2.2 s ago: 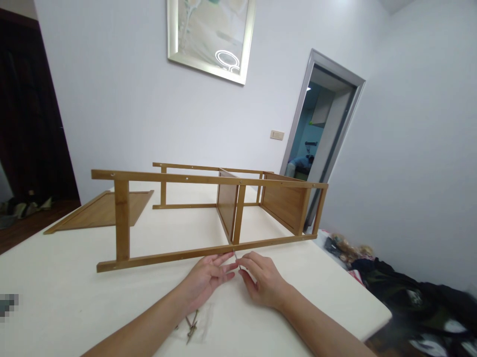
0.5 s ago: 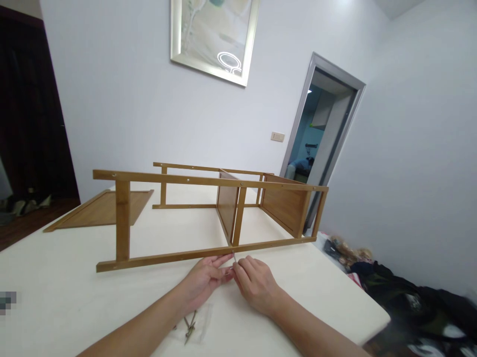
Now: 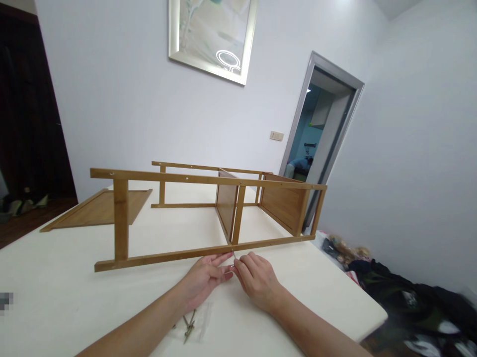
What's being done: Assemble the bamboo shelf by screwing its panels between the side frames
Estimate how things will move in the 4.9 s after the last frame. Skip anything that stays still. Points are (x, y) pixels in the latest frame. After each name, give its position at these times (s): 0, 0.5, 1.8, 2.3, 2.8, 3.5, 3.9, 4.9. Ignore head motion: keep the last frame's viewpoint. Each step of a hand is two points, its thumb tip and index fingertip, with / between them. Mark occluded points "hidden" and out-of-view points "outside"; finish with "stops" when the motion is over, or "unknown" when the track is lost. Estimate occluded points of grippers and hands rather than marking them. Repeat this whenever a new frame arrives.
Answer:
left hand: (225, 274)/(229, 255) (225, 274)/(227, 256) (225, 271)/(229, 256) (226, 272)/(231, 256) (227, 270)/(231, 255) (226, 272)/(231, 255) (225, 271)/(230, 256) (224, 264)/(227, 257)
right hand: (237, 267)/(234, 266) (235, 268)/(237, 273) (238, 269)/(232, 271) (238, 270)/(232, 272) (237, 269)/(233, 270) (236, 271)/(232, 274) (246, 261)/(240, 260) (246, 250)/(243, 251)

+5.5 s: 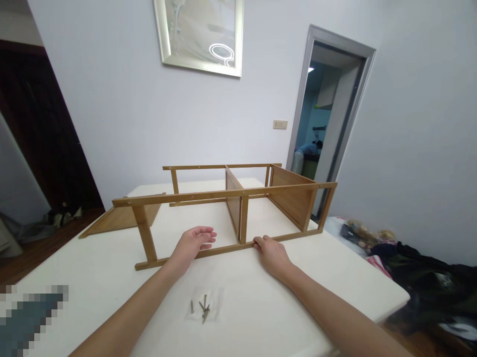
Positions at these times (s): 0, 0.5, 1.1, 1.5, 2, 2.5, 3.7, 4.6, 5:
bamboo shelf frame assembly: (236, 207) (236, 206) (237, 205) (237, 206) (237, 206) (237, 205) (237, 205) (239, 201) (239, 196)
left hand: (213, 234)/(213, 231) (208, 247)/(205, 255) (200, 252)/(205, 252) (201, 254)/(204, 255) (202, 254)/(204, 255) (201, 254)/(204, 255) (201, 254)/(205, 254) (212, 256)/(222, 251) (218, 263)/(228, 258)
right hand: (258, 243)/(256, 245) (261, 241)/(258, 244) (261, 241)/(258, 242) (262, 241)/(259, 242) (262, 241)/(258, 238) (262, 241)/(259, 242) (261, 241)/(257, 239) (266, 234)/(263, 236) (267, 228)/(263, 228)

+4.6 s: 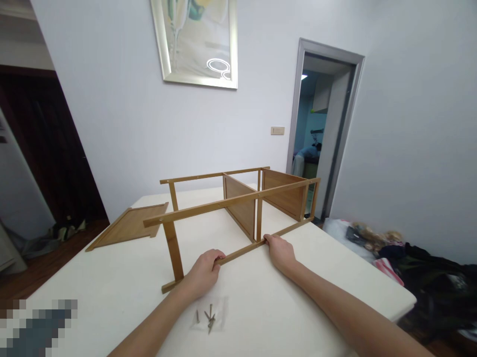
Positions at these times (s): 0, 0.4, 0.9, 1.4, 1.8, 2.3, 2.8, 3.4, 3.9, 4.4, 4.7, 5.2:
bamboo shelf frame assembly: (241, 207) (240, 203) (240, 203) (242, 200) (241, 198) (240, 198) (241, 199) (243, 196) (239, 201) (233, 202) stops
left hand: (216, 264)/(225, 258) (222, 271)/(232, 266) (171, 277)/(172, 279) (193, 274)/(194, 283) (208, 276)/(209, 291) (211, 289)/(224, 295) (212, 267)/(223, 263) (167, 246)/(165, 248) (165, 280)/(162, 292) (168, 305)/(167, 318) (170, 301)/(168, 315) (177, 298)/(170, 315)
right hand: (269, 240)/(266, 242) (269, 233)/(265, 234) (261, 240)/(260, 236) (256, 234)/(254, 235) (260, 232)/(257, 229) (268, 232)/(262, 226) (271, 236)/(264, 228) (270, 246)/(263, 247) (283, 243)/(272, 240) (280, 239)/(271, 234) (281, 234)/(275, 227) (309, 255)/(303, 243)

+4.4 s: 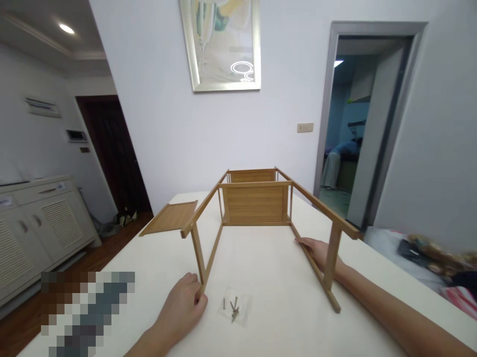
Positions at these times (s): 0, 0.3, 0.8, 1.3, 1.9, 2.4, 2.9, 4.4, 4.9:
bamboo shelf frame assembly: (256, 204) (256, 203) (255, 204) (255, 204) (255, 204) (250, 205) (244, 206) (240, 205) (240, 205)
metal hex key: hidden hidden hidden (261, 307) (265, 321) stops
left hand: (197, 292)/(197, 303) (199, 288)/(198, 301) (205, 288)/(199, 301) (211, 299)/(209, 307) (200, 277)/(198, 274) (204, 273)/(207, 269) (206, 275)/(202, 281) (201, 270)/(201, 277) (204, 271)/(201, 279)
right hand: (306, 245)/(296, 240) (307, 240)/(300, 232) (339, 266)/(332, 253) (270, 308)/(264, 317) (305, 293)/(300, 288) (322, 278)/(320, 282) (319, 277)/(321, 285) (310, 281)/(323, 296) (312, 279)/(319, 289)

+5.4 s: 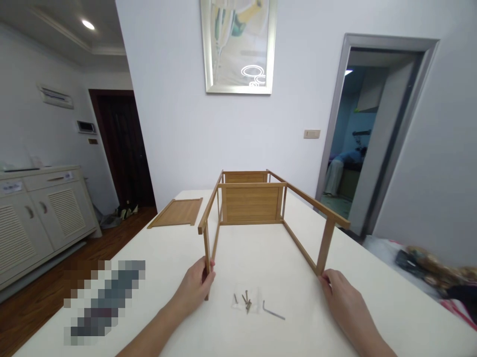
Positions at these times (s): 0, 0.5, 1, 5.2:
left hand: (213, 269)/(214, 268) (213, 266)/(213, 261) (212, 268)/(212, 258) (174, 225)/(175, 220)

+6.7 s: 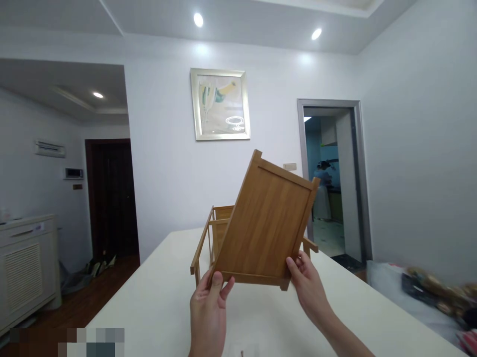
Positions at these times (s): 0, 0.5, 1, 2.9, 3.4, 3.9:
bamboo shelf panel: (265, 224) (255, 256) (253, 260) hidden (249, 264) (236, 258)
left hand: (220, 271)/(218, 267) (233, 298)/(231, 296) (231, 303)/(230, 295) unknown
right hand: (288, 253)/(285, 246) (283, 270)/(283, 262) (284, 278)/(283, 266) (278, 277)/(278, 267) stops

